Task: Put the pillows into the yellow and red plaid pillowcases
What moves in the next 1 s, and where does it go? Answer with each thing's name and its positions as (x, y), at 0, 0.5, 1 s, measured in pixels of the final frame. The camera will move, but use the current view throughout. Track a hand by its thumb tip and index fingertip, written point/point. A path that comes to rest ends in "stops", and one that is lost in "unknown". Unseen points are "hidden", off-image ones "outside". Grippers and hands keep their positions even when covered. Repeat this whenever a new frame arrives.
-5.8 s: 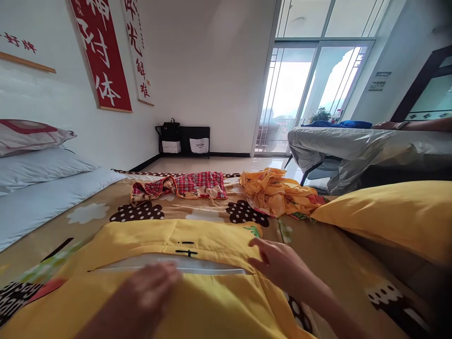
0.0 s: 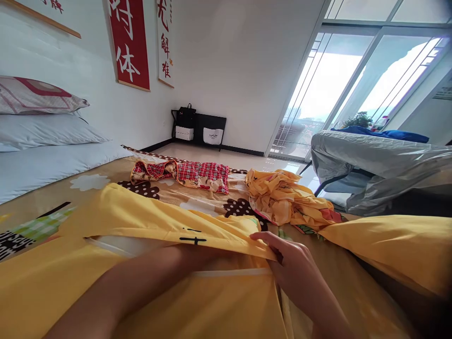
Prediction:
yellow pillowcase: (173, 287) (169, 278) (142, 271)
right hand: (270, 254)/(249, 240) (260, 236)/(247, 221) (205, 252)/(200, 234)

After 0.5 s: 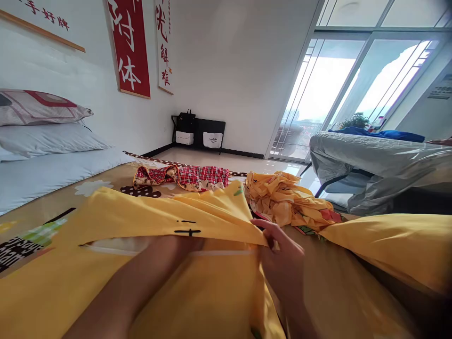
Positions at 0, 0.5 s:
yellow pillowcase: (173, 278) (147, 273)
right hand: (259, 236)/(247, 223) (207, 253)/(202, 236)

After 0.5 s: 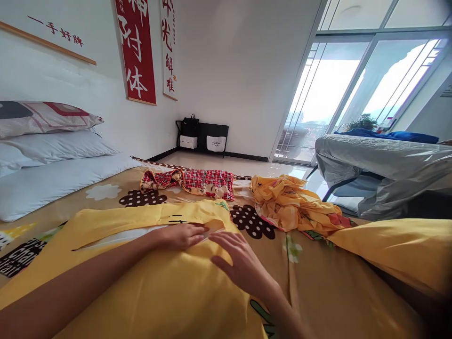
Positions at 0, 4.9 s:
yellow pillowcase: (155, 275) (166, 241)
white pillow: (131, 235) (205, 321)
left hand: (205, 239)/(210, 231) (264, 307)/(267, 309)

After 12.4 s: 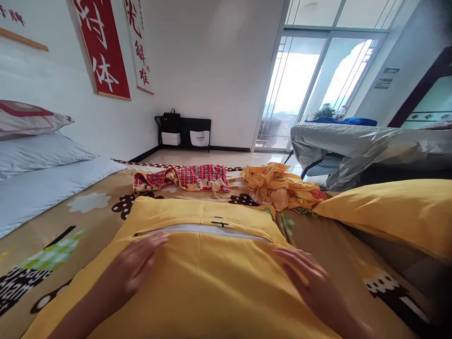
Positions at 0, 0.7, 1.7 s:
yellow pillowcase: (201, 273) (206, 270) (201, 263)
left hand: (157, 255)/(166, 238) (183, 244)/(185, 233) (131, 222)/(138, 214)
right hand: (284, 266)/(274, 252) (275, 264)/(266, 253) (276, 234)/(272, 231)

